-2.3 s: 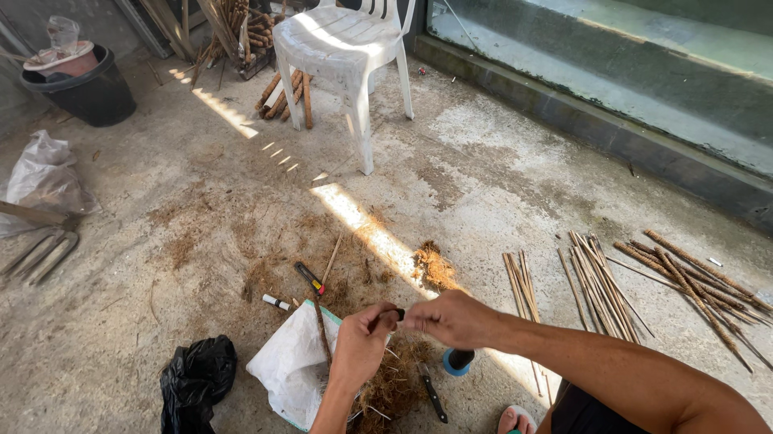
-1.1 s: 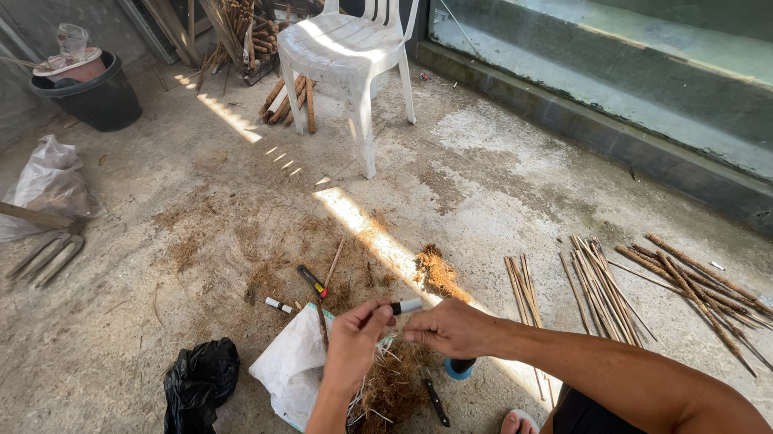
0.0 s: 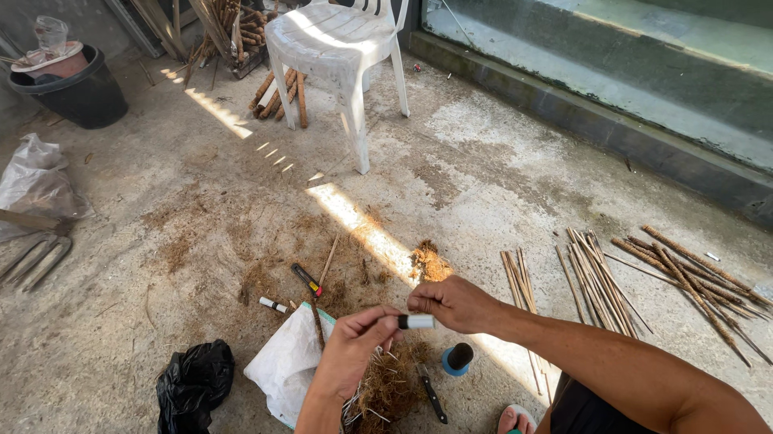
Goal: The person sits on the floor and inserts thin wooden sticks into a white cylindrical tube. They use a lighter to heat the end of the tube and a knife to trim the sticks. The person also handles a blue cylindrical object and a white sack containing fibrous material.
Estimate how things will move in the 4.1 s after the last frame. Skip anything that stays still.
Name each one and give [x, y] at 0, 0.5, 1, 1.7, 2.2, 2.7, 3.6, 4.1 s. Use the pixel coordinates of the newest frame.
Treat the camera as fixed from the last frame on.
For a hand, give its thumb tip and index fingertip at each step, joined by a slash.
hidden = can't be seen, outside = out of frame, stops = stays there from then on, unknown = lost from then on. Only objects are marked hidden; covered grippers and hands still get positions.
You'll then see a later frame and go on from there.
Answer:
white tube with black thread wrapping: [412, 321] [406, 310] [393, 303] [414, 329] [406, 316] [402, 306] [397, 305] [400, 313]
left hand: [394, 320]/[402, 313] [389, 316]/[397, 310] [378, 309]/[387, 302] [395, 327]/[404, 323] [388, 319]/[397, 310] [386, 314]/[395, 307] [382, 311]/[391, 303] [386, 317]/[393, 311]
right hand: [416, 312]/[412, 317] [411, 322]/[409, 326] [408, 332]/[402, 337] [412, 309]/[408, 314] [411, 317]/[404, 321] [413, 334]/[410, 340] [404, 343]/[408, 346] [405, 341]/[407, 346]

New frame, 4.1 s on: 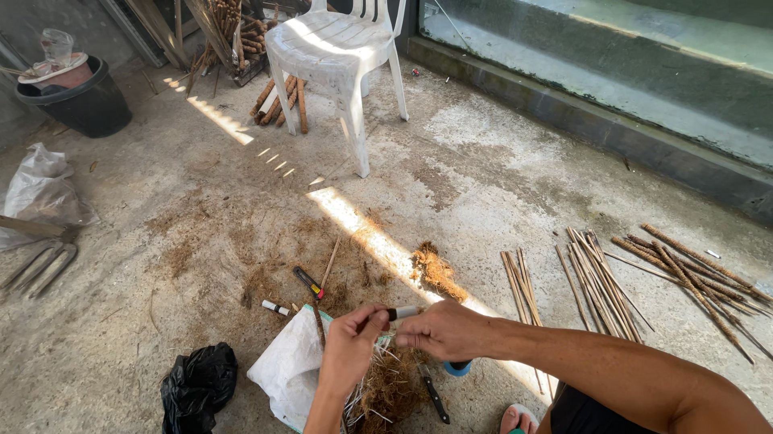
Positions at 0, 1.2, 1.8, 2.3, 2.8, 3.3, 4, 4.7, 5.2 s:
white tube with black thread wrapping: [399, 312] [400, 309] [395, 309] [397, 313] [393, 316] [393, 310] [394, 302] [412, 326] [412, 327]
left hand: [385, 317]/[392, 311] [382, 314]/[391, 306] [379, 313]/[386, 305] [384, 317]/[391, 309] [387, 317]/[394, 314] [390, 323]/[398, 318] [379, 310]/[388, 302] [396, 324]/[404, 323] [394, 325]/[402, 318]
right hand: [404, 340]/[407, 346] [410, 331]/[412, 336] [402, 349]/[406, 352] [402, 342]/[411, 346] [404, 336]/[406, 341] [407, 325]/[406, 331] [405, 330]/[403, 335] [409, 312]/[406, 315] [412, 314]/[410, 323]

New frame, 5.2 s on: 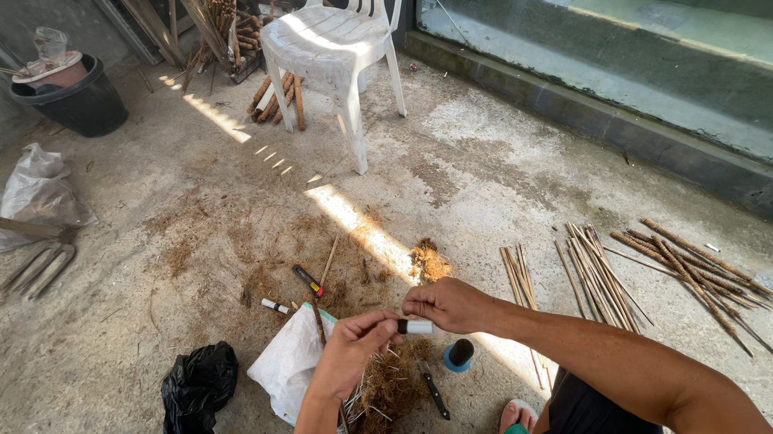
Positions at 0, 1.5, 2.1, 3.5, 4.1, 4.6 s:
white tube with black thread wrapping: [411, 327] [394, 318] [412, 323] [413, 326] [395, 307] [394, 308]
left hand: [393, 325]/[401, 318] [388, 318]/[396, 315] [394, 320]/[402, 316] [395, 325]/[404, 324] [377, 313]/[386, 306] [378, 315]/[386, 308]
right hand: [410, 313]/[409, 323] [405, 330]/[407, 334] [410, 309]/[411, 318] [407, 311]/[407, 317] [410, 331]/[412, 336] [407, 340]/[404, 343]

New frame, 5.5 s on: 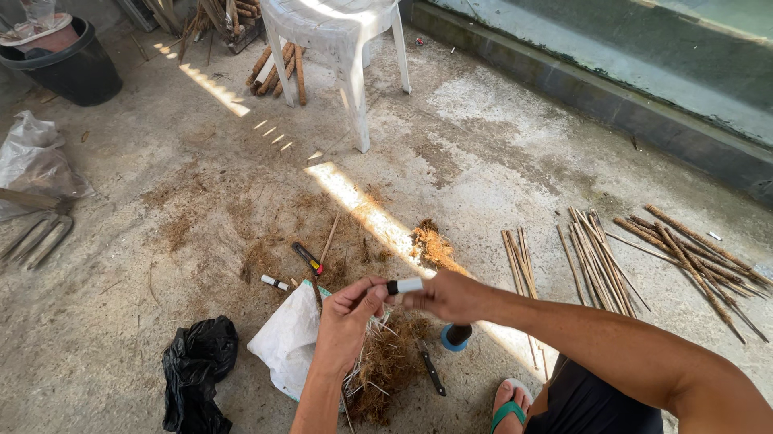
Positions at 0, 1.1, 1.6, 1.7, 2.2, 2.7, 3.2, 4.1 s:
white tube with black thread wrapping: [400, 286] [412, 316] [416, 313] [400, 296] [394, 292] [333, 273] [291, 301] [263, 304]
left hand: [385, 293]/[392, 284] [400, 319]/[400, 317] [399, 320]/[398, 316] [387, 309]/[388, 306] [379, 304]/[376, 303] [330, 288]/[334, 270] [291, 312]/[295, 300] [257, 308]/[272, 307]
right hand: [408, 309]/[414, 317] [411, 302]/[408, 307] [419, 297]/[413, 304] [414, 310]/[410, 317] [407, 316]/[411, 321] [401, 320]/[402, 322] [377, 322]/[376, 321] [313, 280]/[310, 275]

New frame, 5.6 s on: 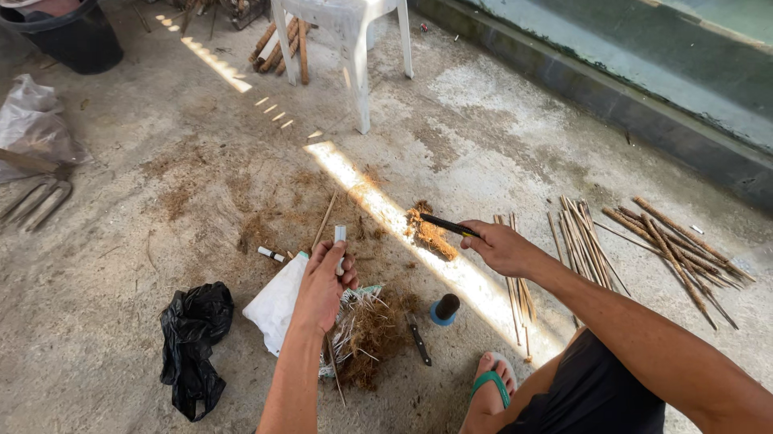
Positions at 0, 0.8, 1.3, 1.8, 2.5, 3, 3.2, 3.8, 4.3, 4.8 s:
white tube with black thread wrapping: [339, 242] [330, 244] [351, 258] [353, 259] [347, 254] [298, 246] [286, 244] [327, 255] [358, 261] [383, 260]
black, yellow and red utility knife: [449, 225] [413, 267] [407, 237] [409, 234] [415, 239] [529, 177] [531, 201] [498, 311] [485, 316] [498, 333]
black thread spool with blue base: [446, 309] [446, 309] [446, 309] [446, 309] [446, 309] [446, 309] [446, 309] [446, 309] [446, 309] [437, 281]
left hand: [341, 245]/[342, 254] [327, 246]/[340, 246] [346, 264]/[359, 253] [354, 259]/[364, 268] [370, 249]/[359, 269] [310, 233]/[320, 255] [303, 231]/[310, 245] [342, 247]/[349, 257] [371, 259]/[375, 274] [400, 255]/[399, 268]
right hand: [465, 240]/[456, 229] [423, 282]/[414, 264] [422, 257]/[414, 232] [424, 254]/[415, 230] [431, 256]/[422, 234] [530, 190]/[531, 188] [540, 212]/[537, 222] [499, 321]/[501, 322] [480, 324]/[488, 294] [439, 280]/[434, 256]

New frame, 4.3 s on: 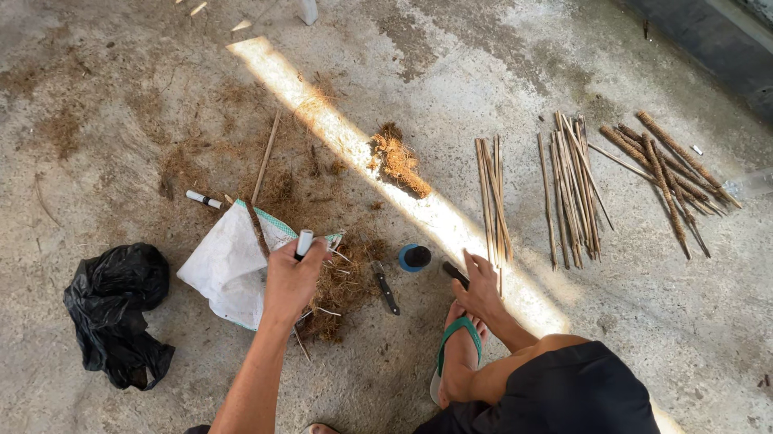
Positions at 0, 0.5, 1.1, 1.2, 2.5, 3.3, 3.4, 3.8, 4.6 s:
white tube with black thread wrapping: [303, 245] [334, 250] [302, 252] [282, 254] [239, 258] [361, 277] [354, 272] [320, 272] [436, 232]
black, yellow and red utility knife: [460, 278] [473, 292] stops
black thread spool with blue base: [414, 257] [405, 249] [365, 226] [350, 223] [296, 234] [386, 259] [395, 248] [490, 187] [520, 227]
left hand: [321, 241]/[327, 259] [357, 244]/[356, 256] [362, 254]/[325, 264] [335, 251]/[305, 261] [288, 241]/[275, 258] [396, 274]/[377, 238] [395, 270]/[371, 230] [361, 265]/[348, 261] [330, 309]/[367, 308]
right hand: [453, 284]/[464, 250] [408, 262]/[402, 226] [376, 242]/[365, 167] [380, 248]/[356, 187] [377, 273]/[372, 259] [388, 271]/[374, 218] [401, 242]/[394, 193] [475, 180]/[486, 142] [413, 255]/[399, 230]

